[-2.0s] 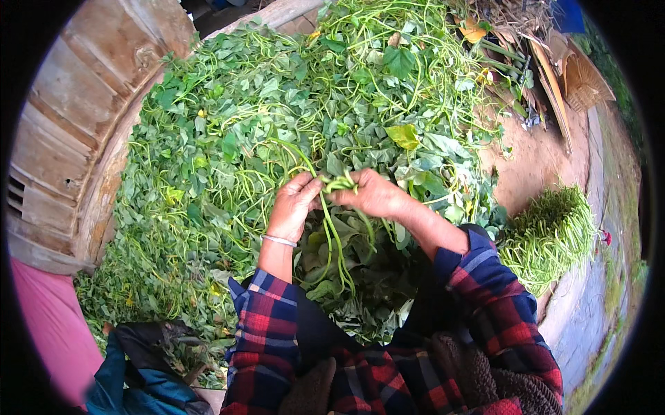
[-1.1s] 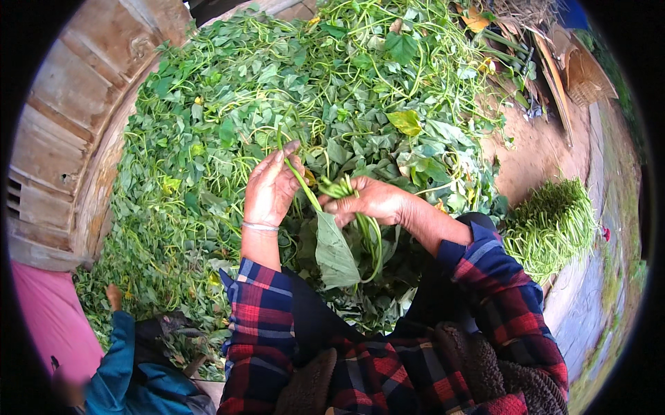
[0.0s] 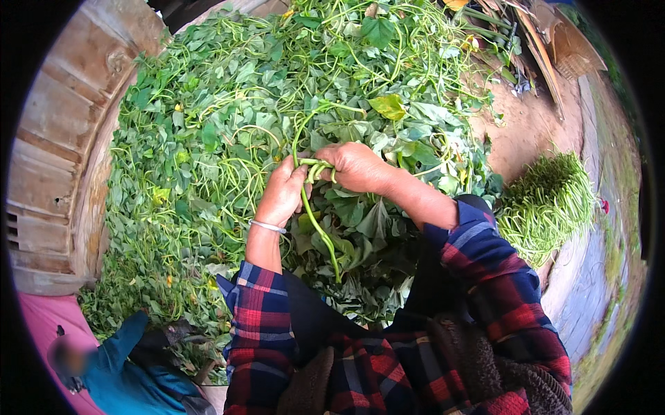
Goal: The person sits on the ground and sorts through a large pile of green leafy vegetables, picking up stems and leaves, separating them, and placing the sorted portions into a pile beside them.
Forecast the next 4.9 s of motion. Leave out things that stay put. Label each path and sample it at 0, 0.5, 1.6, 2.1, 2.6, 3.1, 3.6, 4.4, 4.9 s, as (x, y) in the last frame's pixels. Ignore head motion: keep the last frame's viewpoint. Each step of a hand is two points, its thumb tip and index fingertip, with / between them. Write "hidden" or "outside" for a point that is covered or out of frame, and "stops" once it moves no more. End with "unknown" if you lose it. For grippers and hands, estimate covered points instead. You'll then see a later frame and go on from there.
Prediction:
bunch of green leaf stalks: (322, 169) (379, 116) (350, 171) (361, 157) (360, 163) (333, 169) (265, 169) (260, 167) (273, 159)
long leafy green vine: (303, 192) (249, 197) (155, 262) hidden hidden hidden hidden hidden hidden
left hand: (305, 166)/(311, 160) (239, 165)/(246, 153) (148, 257)/(145, 258) (253, 14)/(238, 5) (372, 195)/(342, 146) (350, 185)/(357, 182) (256, 153)/(270, 159) (263, 153)/(282, 169) (287, 152)/(297, 173)
right hand: (323, 177)/(318, 165) (367, 124)/(376, 121) (354, 182)/(355, 171) (361, 172)/(361, 162) (339, 146)/(339, 156) (323, 149)/(326, 149) (324, 186)/(322, 173) (318, 185)/(314, 177) (321, 172)/(319, 170)

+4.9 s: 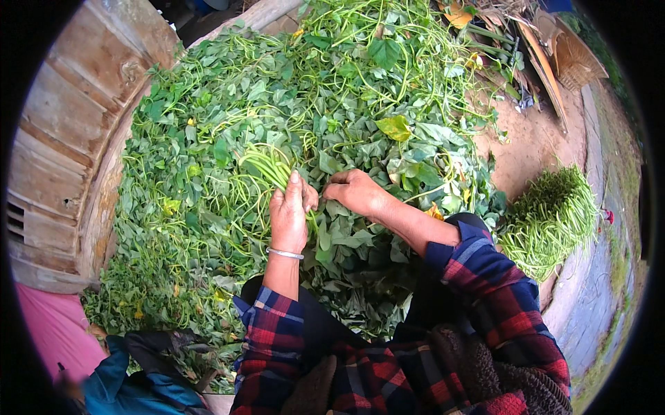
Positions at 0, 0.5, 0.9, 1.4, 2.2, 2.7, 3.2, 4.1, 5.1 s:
bunch of green leaf stalks: (283, 179) (247, 191) (250, 192) (249, 190) (255, 200) (257, 200) (259, 198) (244, 201) (241, 206)
left hand: (296, 173)/(305, 193) (244, 178)/(262, 194) (241, 178)/(259, 187) (244, 176)/(261, 189) (223, 186)/(241, 192) (228, 185)/(244, 194) (231, 180)/(248, 188) (219, 179)/(233, 190) (211, 190)/(225, 199)
right hand: (328, 192)/(326, 190) (369, 165)/(370, 158) (304, 229)/(312, 217) (315, 221)/(306, 225) (299, 238)/(298, 231) (301, 233)/(295, 235) (321, 296)/(328, 296) (349, 194)/(347, 191) (340, 176)/(336, 165)

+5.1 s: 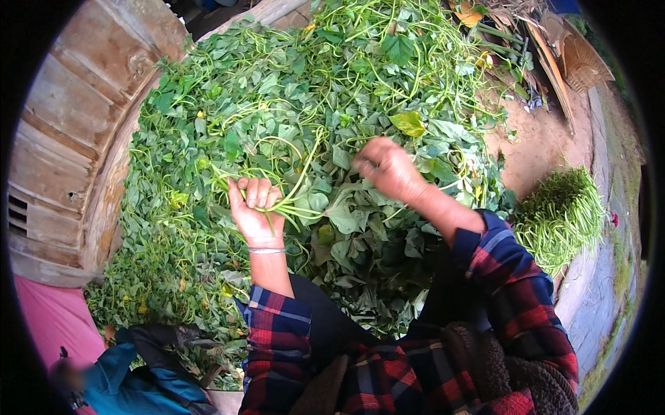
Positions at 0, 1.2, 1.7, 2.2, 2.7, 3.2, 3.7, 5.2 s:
bunch of green leaf stalks: (258, 197) (282, 196) (291, 196) (280, 198) (271, 198) (272, 195) (261, 196) (267, 192)
left hand: (226, 180)/(242, 189) (249, 172)/(264, 183) (262, 169)/(276, 182) (254, 172)/(269, 183) (239, 178)/(252, 186) (244, 172)/(261, 183) (227, 181)/(242, 187) (236, 186)/(247, 191)
right hand: (360, 169)/(356, 158) (334, 209)/(329, 193) (331, 208)/(326, 198) (367, 186)/(366, 173) (341, 213)/(333, 198) (347, 218)/(349, 212) (358, 195)/(365, 189) (327, 217)/(317, 203)

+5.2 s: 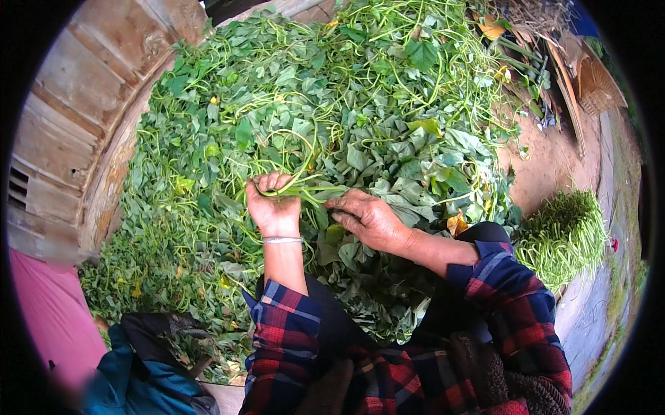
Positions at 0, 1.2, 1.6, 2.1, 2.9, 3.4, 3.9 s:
bunch of green leaf stalks: (276, 188) (289, 197) (301, 195) (300, 198) (318, 167) (354, 177) (356, 174)
left hand: (245, 178)/(256, 185) (251, 167)/(262, 179) (262, 163)/(271, 175) (265, 162)/(275, 175) (342, 174)/(337, 174) (376, 194)/(374, 185) (376, 189)/(375, 187)
right hand: (338, 218)/(329, 203) (348, 228)/(356, 223) (363, 182)/(356, 172) (351, 207)/(345, 205) (372, 185)/(367, 181) (367, 174)/(361, 170) (369, 171)/(363, 168)

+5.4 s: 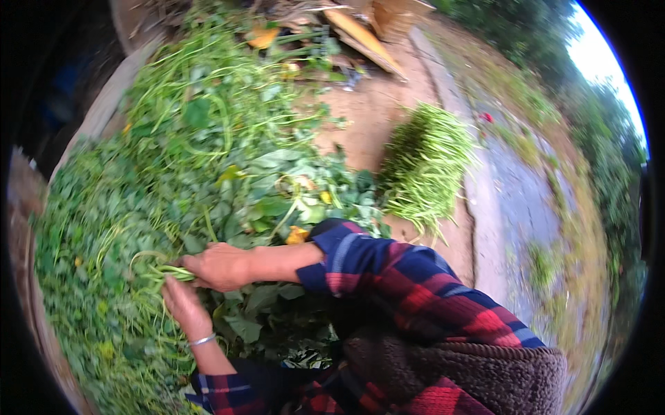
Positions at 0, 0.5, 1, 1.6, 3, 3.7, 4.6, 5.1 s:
bunch of green leaf stalks: (182, 274) (366, 125) (450, 113) (440, 121) hidden hidden hidden hidden
short leafy green stalk: hidden hidden hidden hidden hidden (178, 306) (196, 277) (213, 294)
left hand: (166, 275)/(176, 262) (195, 270)/(195, 266) (199, 292)/(199, 292) (206, 298)/(207, 297) (183, 346)/(183, 343) (167, 303)/(171, 304) (180, 287)/(183, 278) (173, 299)/(169, 294)
right hand: (200, 283)/(194, 262) (371, 141)/(374, 134) (455, 122)/(458, 117) (452, 137)/(453, 118) (248, 291)/(245, 287) (249, 289)/(245, 286) (226, 299)/(226, 286) (244, 298)/(246, 291)

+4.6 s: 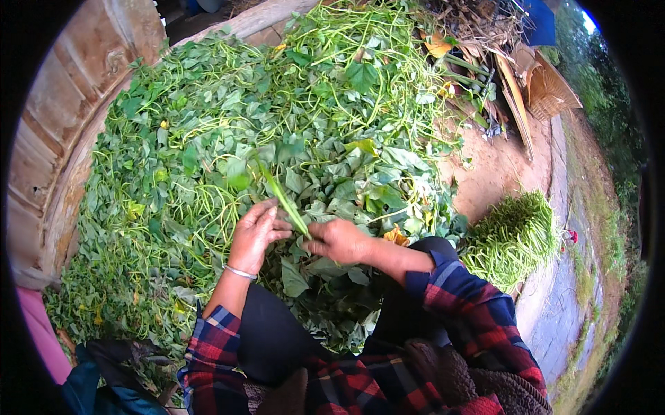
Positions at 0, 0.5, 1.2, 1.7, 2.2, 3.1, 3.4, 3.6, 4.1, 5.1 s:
short leafy green stalk: (291, 211) (293, 234) hidden hidden hidden hidden hidden hidden hidden hidden
left hand: (272, 209)/(278, 204) (254, 215)/(253, 208) (262, 216)/(261, 211) (229, 244)/(227, 243) (248, 228)/(240, 231) (212, 307)/(211, 309) (223, 303)/(223, 308) (218, 304)/(219, 308) (210, 324)/(208, 326) (214, 217)/(205, 225)
right hand: (307, 247)/(312, 235) (322, 255)/(324, 250) (327, 251)/(321, 245) (337, 248)/(335, 245) (335, 252)/(333, 246) (336, 250)/(336, 245) (337, 251)/(336, 246) (337, 251)/(335, 246) (337, 251)/(336, 246) (347, 258)/(344, 252)

